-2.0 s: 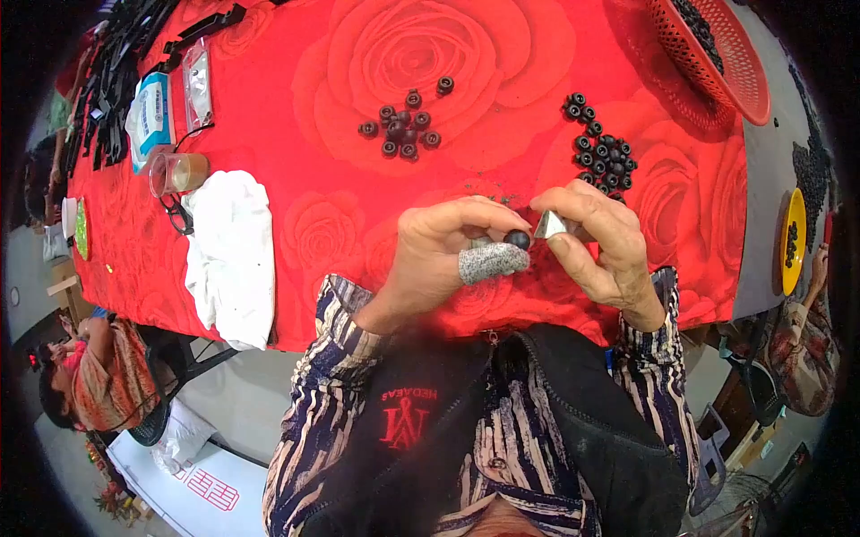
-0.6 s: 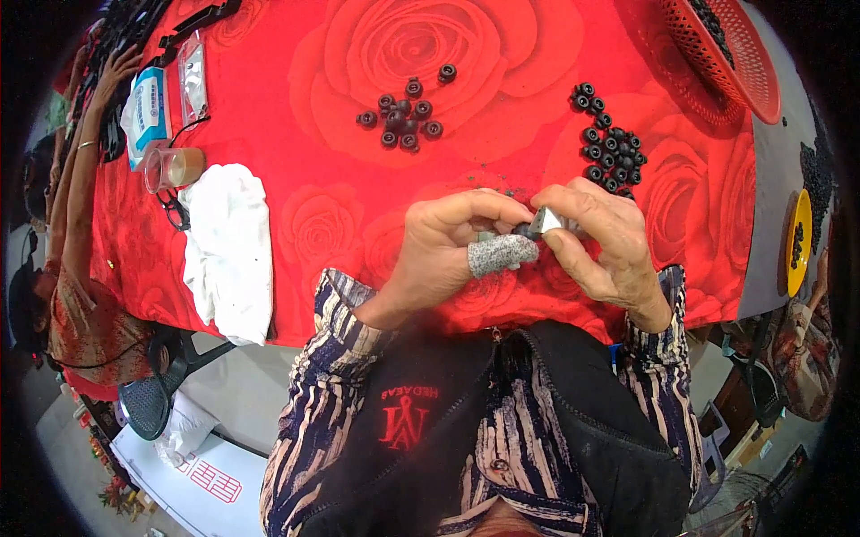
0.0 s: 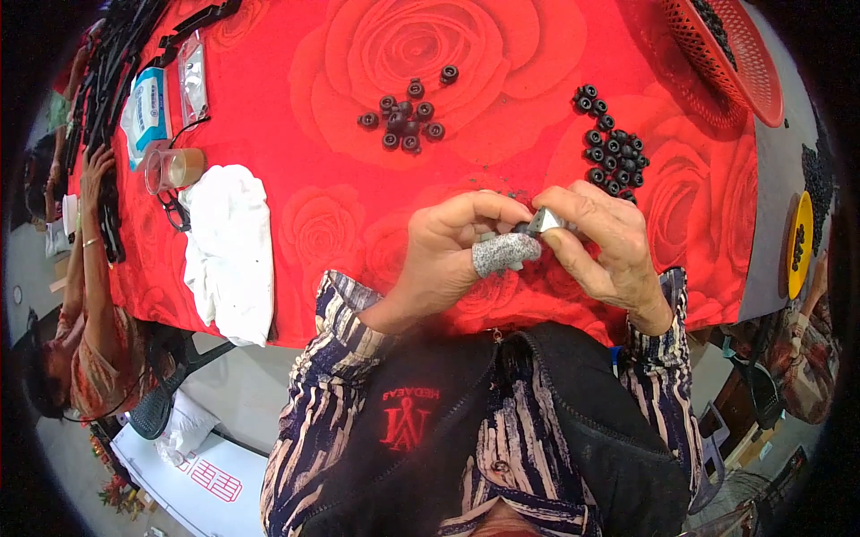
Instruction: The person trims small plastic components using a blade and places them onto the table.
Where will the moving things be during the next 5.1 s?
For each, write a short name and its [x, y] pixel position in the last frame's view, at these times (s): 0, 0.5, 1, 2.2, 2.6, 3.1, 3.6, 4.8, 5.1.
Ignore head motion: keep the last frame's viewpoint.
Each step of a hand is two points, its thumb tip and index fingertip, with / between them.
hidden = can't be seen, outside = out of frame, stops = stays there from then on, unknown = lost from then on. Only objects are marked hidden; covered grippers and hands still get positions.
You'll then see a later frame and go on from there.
small metal blade: [544, 222] [542, 220] [540, 247] [543, 222] [544, 215] [544, 216] [539, 220] [562, 228] [568, 244]
left hand: [524, 257]/[526, 217] [512, 231]/[515, 204] [516, 232]/[522, 220] [516, 234]/[520, 214] [518, 238]/[520, 217] [517, 234]/[521, 214] [512, 231]/[518, 209] [520, 231]/[526, 207] [516, 231]/[520, 201]
right hand: [554, 231]/[544, 202] [544, 235]/[536, 207] [536, 257]/[528, 213] [545, 238]/[540, 204] [546, 231]/[544, 198] [546, 231]/[544, 198] [542, 239]/[536, 209] [525, 239]/[535, 206] [540, 238]/[542, 215]

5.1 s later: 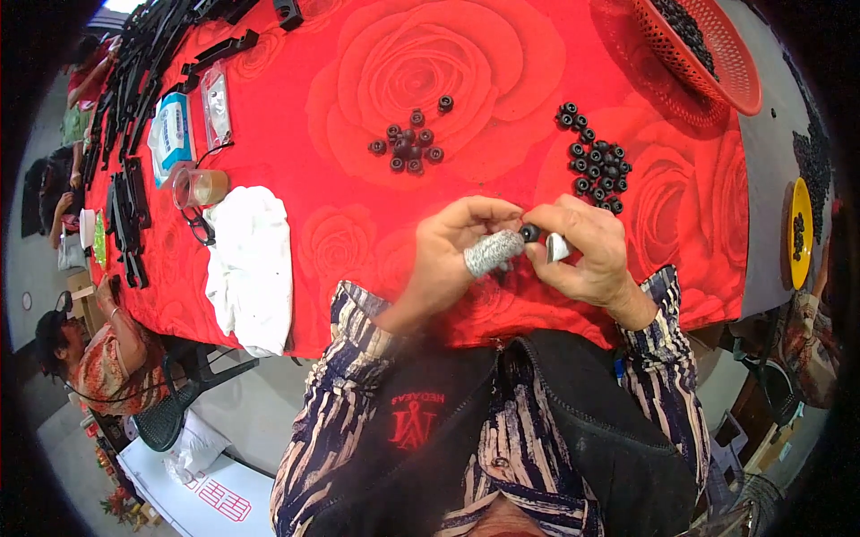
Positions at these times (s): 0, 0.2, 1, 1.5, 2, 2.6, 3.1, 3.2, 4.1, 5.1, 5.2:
small metal blade: [556, 247] [541, 278] [556, 284] [561, 230] [535, 223] [533, 223] [533, 222] [535, 217] [533, 216] [531, 220] [533, 223]
round black plastic component: [528, 232] [521, 259] [518, 245] [515, 235] [515, 234] [515, 232] [515, 227] stops
left hand: [508, 238]/[511, 212] [508, 243]/[521, 236] [504, 245]/[520, 242] [513, 253]/[520, 228] [515, 256]/[518, 225] [512, 246]/[519, 222] [511, 243]/[518, 219] stops
right hand: [531, 244]/[530, 222] [526, 261]/[520, 235] [525, 266]/[518, 239] [546, 253]/[542, 207] [539, 236]/[531, 204] stops

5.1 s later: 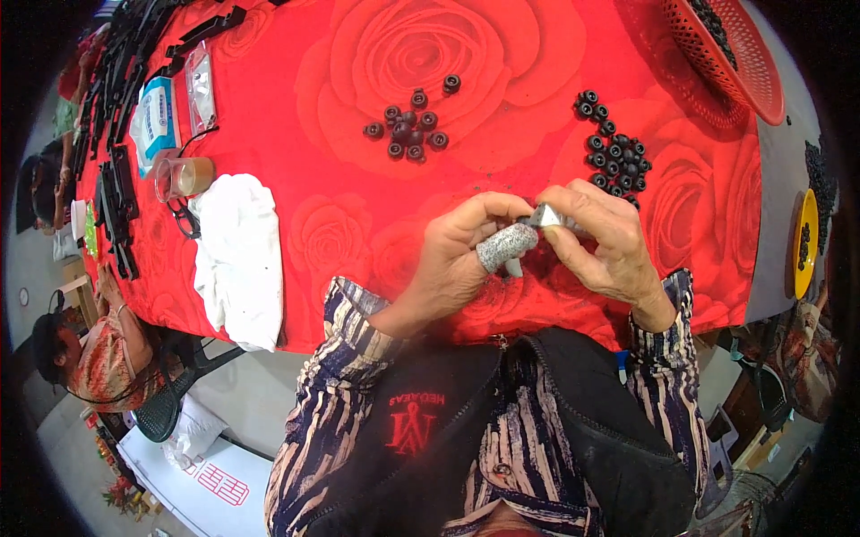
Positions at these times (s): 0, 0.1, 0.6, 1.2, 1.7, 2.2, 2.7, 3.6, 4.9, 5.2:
small metal blade: [544, 216] [547, 220] [546, 254] [545, 248] [558, 206] [550, 210] [550, 213] [549, 217] [535, 258] [551, 261]
left hand: [524, 239]/[528, 211] [521, 240]/[528, 210] [515, 235]/[527, 223] [512, 221]/[523, 206] [514, 220]/[516, 190] [524, 237]/[528, 205] [526, 240]/[533, 210] [527, 245]/[532, 213] [500, 222]/[515, 221] [503, 218]/[522, 209]
right hand: [553, 231]/[546, 203] [554, 233]/[546, 205] [538, 253]/[531, 216] [541, 262]/[535, 219] [557, 216]/[556, 182] [552, 224]/[552, 193] [555, 223]/[548, 195] [553, 229]/[551, 201] [524, 257]/[530, 224] [530, 250]/[543, 222]

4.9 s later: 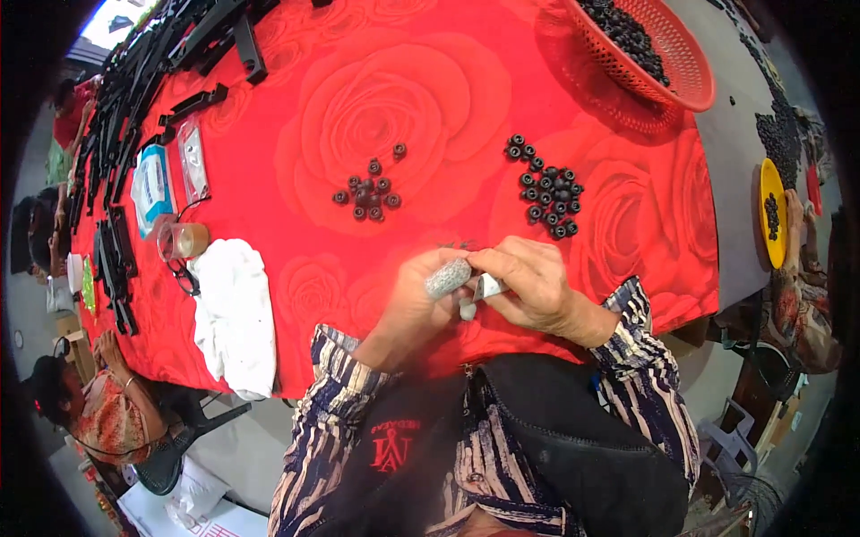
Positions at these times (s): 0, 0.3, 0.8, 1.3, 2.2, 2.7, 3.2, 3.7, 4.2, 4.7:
small metal blade: [486, 286] [501, 286] [504, 274] [493, 254] [492, 257] [496, 279] [544, 200] [509, 178] [516, 245] [515, 259]
round black plastic component: hidden [478, 258] [463, 264] [477, 267] [478, 266] hidden hidden hidden [377, 209] [377, 209]
round black plastic component: hidden hidden hidden hidden hidden hidden hidden hidden [479, 255] [475, 276]
left hand: [455, 261]/[469, 258] [456, 257]/[472, 246] [452, 269]/[458, 247] [472, 275]/[480, 257] [467, 273]/[478, 260] [477, 265]/[492, 260] [385, 208]/[373, 192] [389, 203]/[370, 180] [453, 251]/[471, 241] [458, 263]/[480, 262]
right hand: [479, 288]/[475, 257] [483, 280]/[485, 254] [500, 288]/[494, 253] [495, 266]/[491, 234] [497, 267]/[490, 245] [489, 284]/[481, 255] [543, 200]/[544, 179] [513, 185]/[530, 175] [483, 266]/[473, 246] [481, 289]/[468, 261]

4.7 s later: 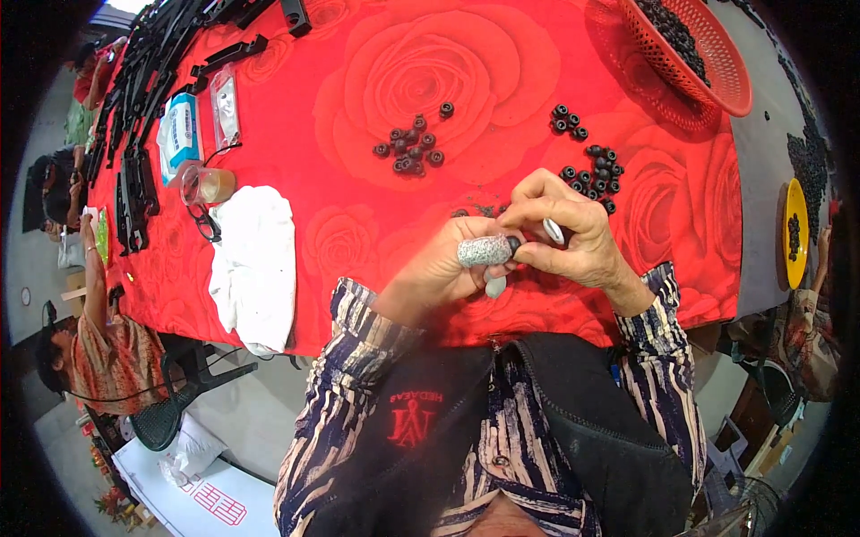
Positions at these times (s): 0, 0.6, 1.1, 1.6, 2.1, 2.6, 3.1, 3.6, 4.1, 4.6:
small metal blade: [554, 231] [557, 262] [566, 228] [532, 218] [529, 219] [528, 218] [527, 218] [527, 223] [529, 249] [543, 232]
round black plastic component: [512, 244] [517, 240] [510, 232] [509, 230] [510, 226] stops
left hand: [496, 230]/[518, 231] [497, 241]/[514, 235] [505, 241]/[512, 223] [506, 249]/[511, 222] [504, 242]/[509, 219] [508, 245]/[511, 215] [509, 242]/[513, 216] [509, 242]/[512, 218] [505, 238]/[515, 227] [498, 228]/[508, 211]
right hand: [517, 258]/[508, 227] [516, 256]/[516, 225] [529, 242]/[532, 198] [536, 232]/[527, 204] [534, 233]/[528, 206] [533, 229]/[527, 205] [533, 228]/[527, 207] [529, 238]/[522, 217] [528, 253]/[511, 215] [537, 242]/[527, 201]

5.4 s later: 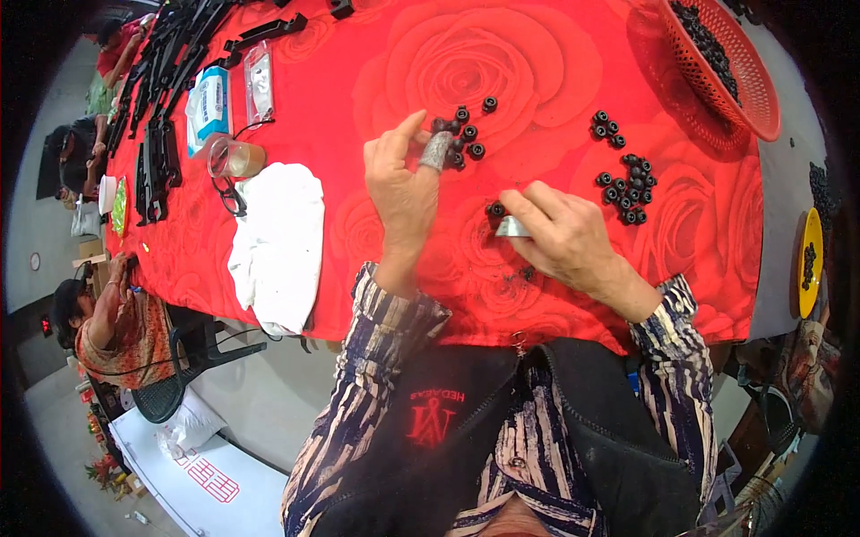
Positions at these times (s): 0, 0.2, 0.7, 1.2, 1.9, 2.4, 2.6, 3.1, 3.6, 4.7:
small metal blade: [512, 227] [492, 217] [561, 263] [578, 273] [587, 284] [593, 275] [596, 274] [569, 225] [564, 226] [562, 232]
round black plastic component: [454, 134] [433, 116] [402, 117] stops
round black plastic component: [496, 209] [504, 217] [525, 236] [546, 256] [546, 246] [546, 239] stops
left hand: [438, 145]/[428, 121] [432, 140]/[420, 118] [530, 239]/[534, 230] [537, 252]/[548, 250] [536, 248]/[552, 242] [544, 257]/[552, 253] [542, 245]/[549, 225] [544, 257]/[545, 221] stops
right hand: [520, 233]/[511, 200] [505, 223]/[499, 195] [544, 265]/[534, 224] [548, 268]/[548, 239] [552, 267]/[553, 237] [553, 261]/[553, 238] [559, 259]/[561, 232] [573, 238]/[569, 208] [566, 239]/[566, 206] [565, 241]/[563, 212]

